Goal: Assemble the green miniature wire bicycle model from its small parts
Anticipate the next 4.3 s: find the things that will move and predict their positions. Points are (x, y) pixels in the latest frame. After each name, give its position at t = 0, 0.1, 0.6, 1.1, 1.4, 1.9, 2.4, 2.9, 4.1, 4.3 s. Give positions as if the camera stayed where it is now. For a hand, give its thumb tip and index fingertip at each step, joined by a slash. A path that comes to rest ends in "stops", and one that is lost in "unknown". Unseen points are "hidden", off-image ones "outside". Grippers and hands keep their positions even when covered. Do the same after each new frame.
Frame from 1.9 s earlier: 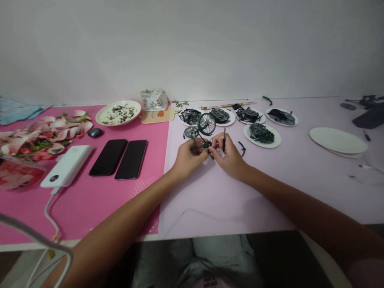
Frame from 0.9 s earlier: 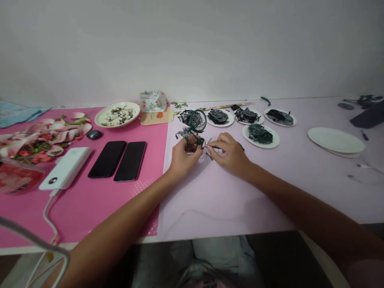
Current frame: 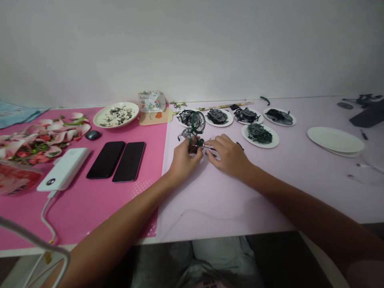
right hand: (208, 150)/(204, 150) (209, 151)/(206, 149) (207, 148)/(210, 150) (210, 148)/(212, 147) (210, 145)/(216, 149) (210, 147)/(212, 147) (210, 143)/(217, 151) (210, 145)/(213, 148) (210, 143)/(213, 149) (212, 140)/(213, 146)

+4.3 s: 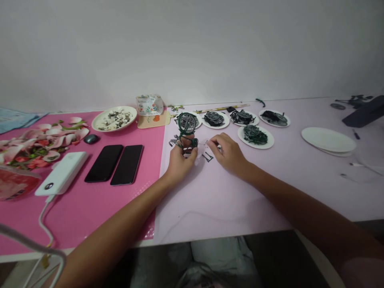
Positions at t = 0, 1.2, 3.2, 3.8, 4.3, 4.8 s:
green miniature bicycle model: (186, 134) (188, 137) (195, 139) (176, 129) (178, 130) (183, 131)
small thin screwdriver: (212, 144) (224, 138) (222, 138) (212, 146) stops
left hand: (198, 148)/(194, 141) (199, 150)/(200, 144) (208, 154)/(205, 144) (192, 139)/(187, 134) (194, 140)/(190, 134) (199, 144)/(194, 136)
right hand: (209, 142)/(210, 148) (218, 139)/(216, 138) (216, 131)/(216, 141) (207, 148)/(203, 145) (203, 147)/(199, 145) (206, 144)/(203, 146)

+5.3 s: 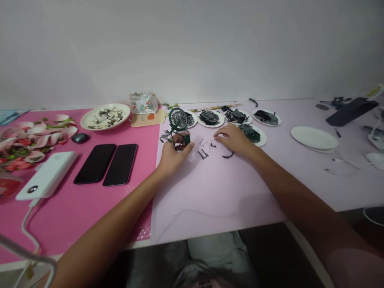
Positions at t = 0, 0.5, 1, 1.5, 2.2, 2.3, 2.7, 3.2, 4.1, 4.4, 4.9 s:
green miniature bicycle model: (178, 131) (183, 133) (187, 134) (189, 136) (189, 137) (190, 136) (191, 136) (192, 136) (191, 137) (187, 135) (185, 134)
small thin screwdriver: (224, 135) (220, 137) (214, 138) (211, 144) (212, 144) (213, 144) (213, 141) (212, 141) (213, 138) (216, 135) (208, 145)
left hand: (193, 144)/(189, 136) (199, 147)/(196, 139) (203, 148)/(200, 143) (206, 150)/(205, 145) (206, 150)/(204, 146) (205, 150)/(204, 144) (204, 150)/(203, 142) (204, 152)/(204, 142) (199, 151)/(203, 146) (196, 148)/(199, 144) (194, 146)/(196, 142)
right hand: (214, 137)/(213, 138) (210, 141)/(208, 144) (206, 138)/(205, 138) (201, 145)/(201, 147) (201, 145)/(201, 146) (201, 144)/(201, 144) (200, 144)/(202, 144) (200, 145)/(202, 144) (199, 147)/(204, 145) (209, 139)/(208, 137) (205, 146)/(201, 145)

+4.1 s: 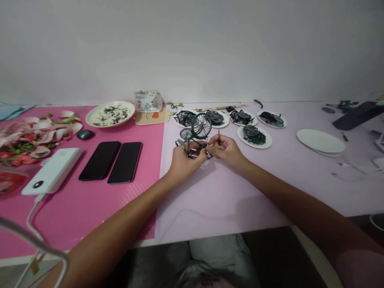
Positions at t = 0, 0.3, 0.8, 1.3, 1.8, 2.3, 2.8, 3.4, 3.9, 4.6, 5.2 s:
green miniature bicycle model: (196, 137) (193, 135) (191, 133) (190, 135) (189, 135) (189, 135) (189, 134) (190, 135) (192, 135) stops
small thin screwdriver: (219, 138) (222, 135) (214, 145) (213, 146) (210, 147) (210, 146) (209, 146) (210, 146) (212, 145) (208, 144) (206, 142)
left hand: (205, 151)/(208, 146) (202, 147)/(204, 144) (200, 146)/(201, 142) (201, 147)/(201, 143) (200, 145)/(199, 149) (205, 149)/(199, 144) (202, 148)/(198, 140) (201, 149)/(198, 139) (202, 148)/(199, 137) stops
right hand: (205, 147)/(210, 145) (215, 140)/(214, 137) (211, 146)/(207, 145) (211, 147)/(205, 146) (208, 147)/(204, 148) (209, 146)/(207, 148) (207, 146)/(207, 148) (208, 147)/(208, 147) (209, 146)/(212, 146) (209, 145)/(212, 154) (207, 146)/(209, 151)

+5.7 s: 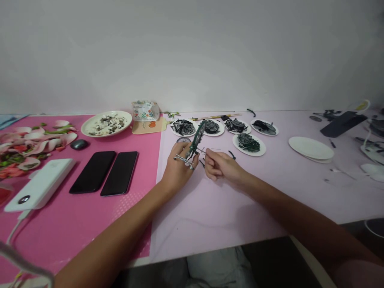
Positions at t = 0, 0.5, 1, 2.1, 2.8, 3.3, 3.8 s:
green miniature bicycle model: (193, 146) (191, 146) (185, 139) (184, 139) (186, 143) stops
left hand: (195, 156)/(197, 149) (196, 155)/(196, 147) (187, 147)/(195, 142) (190, 148)/(195, 148) (191, 151)/(197, 147) (192, 152)/(198, 147) (196, 156)/(200, 147)
right hand: (204, 148)/(212, 165) (206, 148)/(208, 165) (210, 143)/(217, 157) (198, 157)/(203, 161) (194, 167)/(200, 168) stops

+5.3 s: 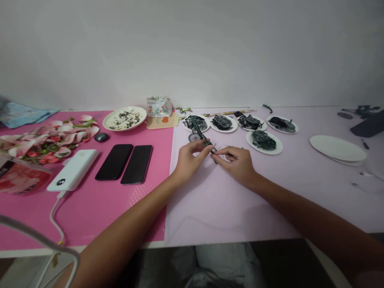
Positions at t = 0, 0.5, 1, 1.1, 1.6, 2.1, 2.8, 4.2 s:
green miniature bicycle model: (201, 136) (191, 131) (194, 131) (195, 131) (197, 132) (205, 135) (203, 132) (216, 142)
small thin screwdriver: (228, 154) (229, 147) (229, 147) (228, 147) (227, 142) (238, 138) (235, 143) (239, 143)
left hand: (214, 146)/(212, 145) (201, 139)/(198, 135) (202, 142)/(200, 136) (203, 143)/(201, 139) (203, 145)/(202, 139) (205, 147)/(204, 140) (205, 147)/(202, 140) (216, 156)/(215, 150)
right hand: (213, 156)/(214, 156) (220, 147)/(217, 147) (222, 149)/(218, 148) (223, 148)/(219, 148) (225, 143)/(223, 145) (233, 138)/(232, 141) (227, 147)/(227, 149) (215, 154)/(216, 150)

